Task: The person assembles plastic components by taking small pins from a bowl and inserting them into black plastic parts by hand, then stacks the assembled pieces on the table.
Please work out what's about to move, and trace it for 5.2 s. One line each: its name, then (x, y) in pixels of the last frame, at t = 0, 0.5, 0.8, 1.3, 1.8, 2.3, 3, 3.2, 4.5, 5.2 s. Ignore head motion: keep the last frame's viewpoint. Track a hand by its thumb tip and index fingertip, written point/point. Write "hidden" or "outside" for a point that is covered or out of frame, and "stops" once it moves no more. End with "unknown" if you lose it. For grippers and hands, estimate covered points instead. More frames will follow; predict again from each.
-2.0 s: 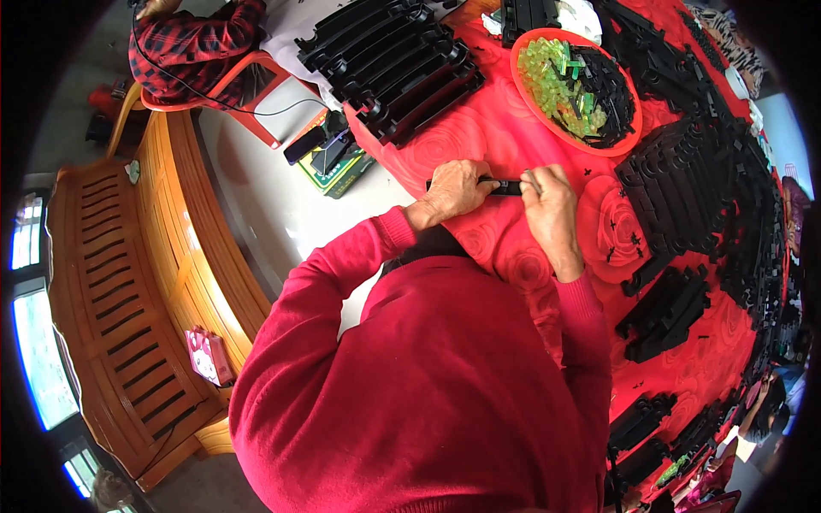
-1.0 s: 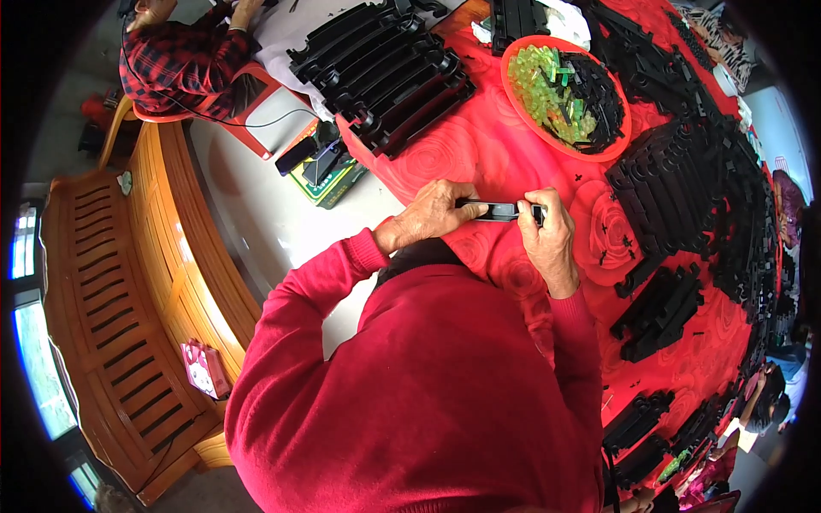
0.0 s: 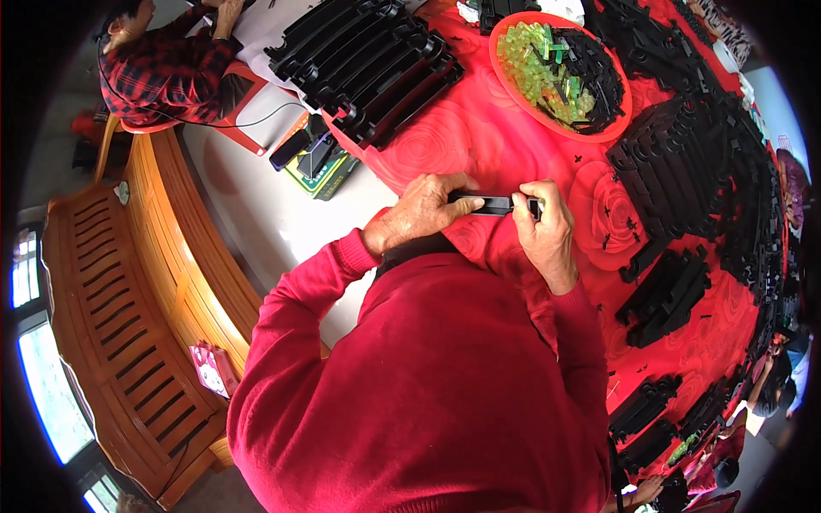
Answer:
long black plastic housing: (485, 204) (491, 201) (490, 203) (480, 203) (483, 204) (480, 197) (335, 42) (338, 43) hidden hidden
thin metal hand tool: (535, 209) (547, 201) (546, 205) (523, 238) (535, 240) (547, 201) hidden hidden (556, 192) hidden
left hand: (478, 207)/(469, 193) (467, 204)/(464, 194) (477, 203)/(472, 194) (476, 211)/(475, 190) (486, 216)/(485, 193) (461, 206)/(460, 180) (360, 74)/(342, 57) (360, 78)/(340, 62) (493, 136)/(478, 142) (483, 124)/(464, 133)
right hand: (515, 196)/(528, 188) (527, 191)/(538, 180) (527, 194)/(537, 182) (510, 221)/(523, 210) (524, 224)/(532, 215) (541, 201)/(547, 191) (539, 204)/(534, 206) (536, 202)/(534, 208) (548, 186)/(547, 191) (628, 253)/(634, 253)

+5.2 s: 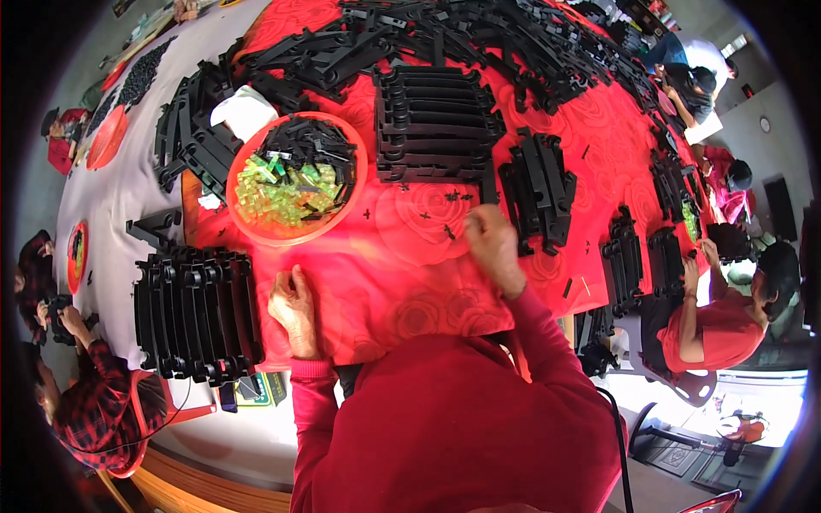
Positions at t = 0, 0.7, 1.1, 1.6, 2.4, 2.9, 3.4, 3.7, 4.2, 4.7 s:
long black plastic housing: (489, 182) (490, 184) (529, 186) (349, 316) (324, 304) (322, 301) (324, 299) (328, 304) stops
small green translucent vial: hidden hidden hidden hidden hidden hidden (341, 272) (343, 285) (338, 296) (336, 305)
thin metal hand tool: hidden hidden hidden hidden (305, 194) (299, 191) (351, 254) (358, 269) (349, 290) (346, 301)
left hand: (295, 267)/(293, 285) (298, 269)/(295, 284) (300, 274)/(298, 282) (338, 330)/(325, 304) (329, 324)/(293, 309) (324, 330)/(292, 315) (330, 326)/(312, 315) (329, 328)/(319, 320) (341, 326)/(327, 315) (341, 322)/(329, 312)
right hand: (470, 219)/(473, 214) (483, 203)/(501, 197) (518, 218)/(518, 206) (381, 311)/(378, 303) (301, 207)/(312, 197) (305, 203)/(304, 190) (349, 264)/(347, 263) (351, 279)/(349, 275) (345, 290)/(341, 287) (351, 300)/(341, 295)

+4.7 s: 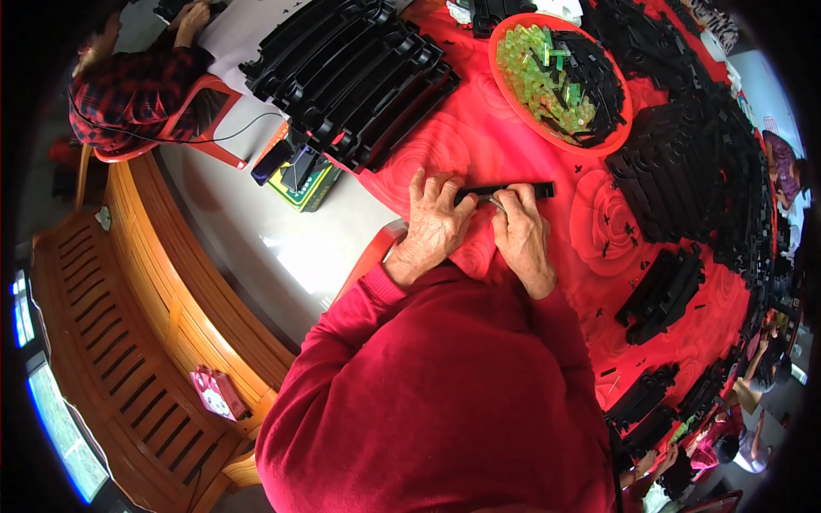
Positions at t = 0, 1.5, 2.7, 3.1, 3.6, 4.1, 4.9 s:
long black plastic housing: (486, 194) (472, 203) (472, 203) (468, 202) stops
small green translucent vial: (486, 199) (473, 206) (471, 205) (467, 206) stops
thin metal hand tool: (498, 205) (580, 224) (529, 234) (538, 239) (522, 238) (521, 245) (578, 232)
left hand: (470, 214)/(472, 197) (452, 220)/(453, 206) (474, 208)/(459, 188) (466, 207)/(454, 190) (453, 206)/(440, 187) (458, 205)/(445, 187) (464, 208)/(447, 190)
right hand: (501, 210)/(500, 197) (568, 220)/(563, 216) (517, 231)/(507, 230) (526, 235)/(515, 233) (510, 233)/(497, 233) (512, 239)/(499, 239) (564, 226)/(557, 224)

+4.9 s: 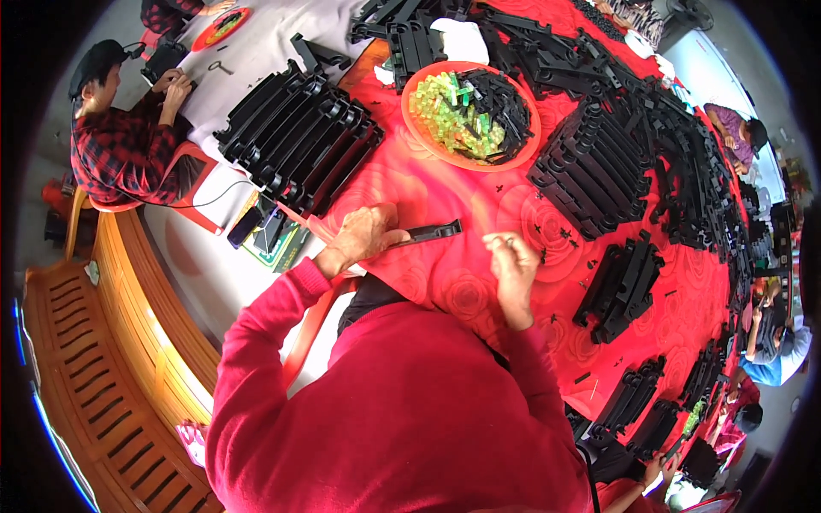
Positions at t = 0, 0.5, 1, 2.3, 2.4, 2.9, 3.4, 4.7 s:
small flat black plastic strip: hidden hidden hidden (425, 276) (432, 253) (415, 249) (413, 247) (408, 243)
thin metal hand tool: (509, 244) (488, 128) (478, 130) (454, 292) (471, 254) (451, 239) (446, 242) (433, 235)
left hand: (404, 242)/(388, 229) (391, 244)/(377, 226) (387, 238)/(379, 229) (409, 272)/(408, 287) (404, 275)/(401, 277) (382, 269)/(383, 256) (383, 270)/(385, 255) (383, 257)/(370, 236)
right hand: (494, 241)/(487, 240) (488, 133)/(493, 133) (472, 137)/(477, 133) (436, 275)/(438, 265) (447, 253)/(452, 251) (430, 241)/(434, 244) (431, 245)/(438, 243) (421, 234)/(430, 232)

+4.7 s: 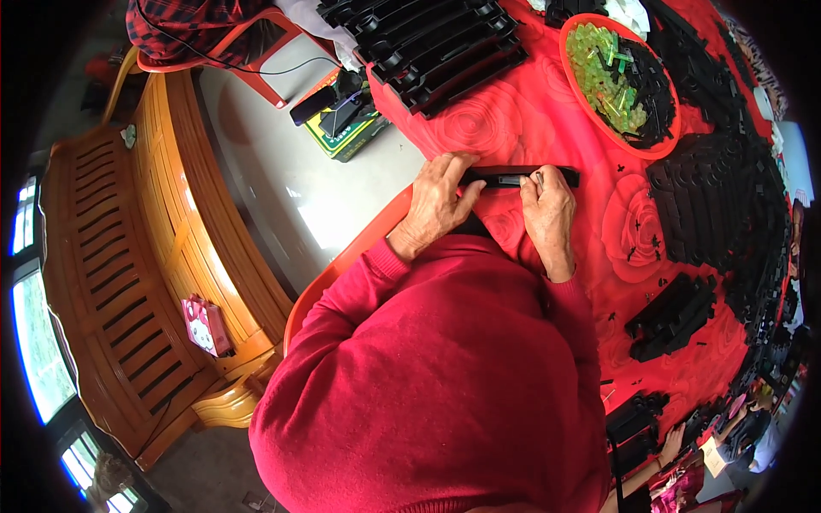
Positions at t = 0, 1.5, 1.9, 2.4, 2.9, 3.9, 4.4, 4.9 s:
long black plastic housing: (505, 176) (520, 172) (529, 171) (529, 175) (537, 175) stops
thin metal hand tool: (539, 183) (538, 192) (543, 195) (540, 202) (554, 199) (540, 197) (544, 201) (549, 199)
left hand: (481, 187)/(475, 160) (498, 183)/(486, 168) (504, 183)/(490, 166) (508, 185)/(492, 170) (518, 187)/(498, 170) (512, 180)/(501, 167) (522, 187)/(500, 174) (518, 184)/(503, 173)

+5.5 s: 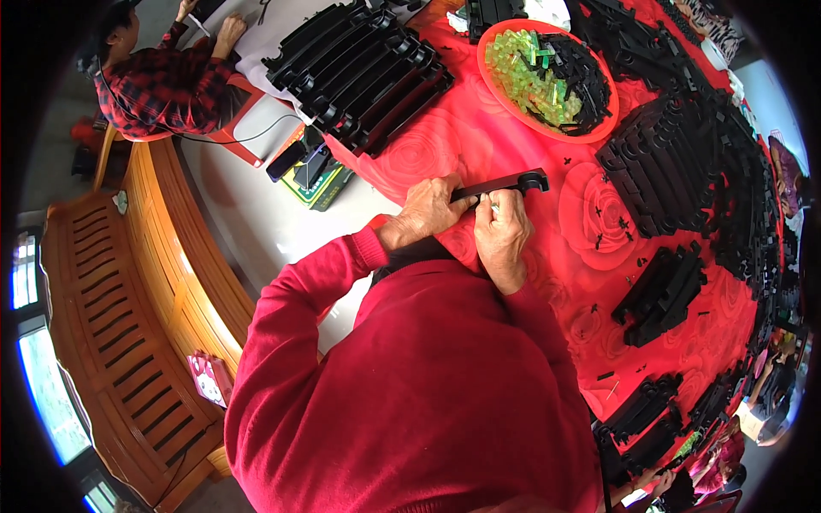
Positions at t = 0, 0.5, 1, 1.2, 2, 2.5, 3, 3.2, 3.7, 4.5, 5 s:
left hand: (473, 201)/(454, 195) (468, 202)/(453, 192) (458, 207)/(456, 189) (468, 209)/(468, 189) (459, 216)/(473, 198) (461, 215)/(475, 199) (464, 214)/(476, 198) (464, 218)/(478, 199) (467, 220)/(478, 198) (458, 225)/(479, 203) (463, 221)/(481, 204)
right hand: (485, 197)/(492, 197) (493, 197)/(501, 200) (487, 201)/(494, 204) (489, 198)/(497, 201) (569, 187)/(546, 170) (541, 174)/(521, 170) (546, 174)/(529, 169) (544, 175)/(528, 168) (530, 174)/(521, 167) (521, 178)/(514, 176) (510, 185)/(497, 184)

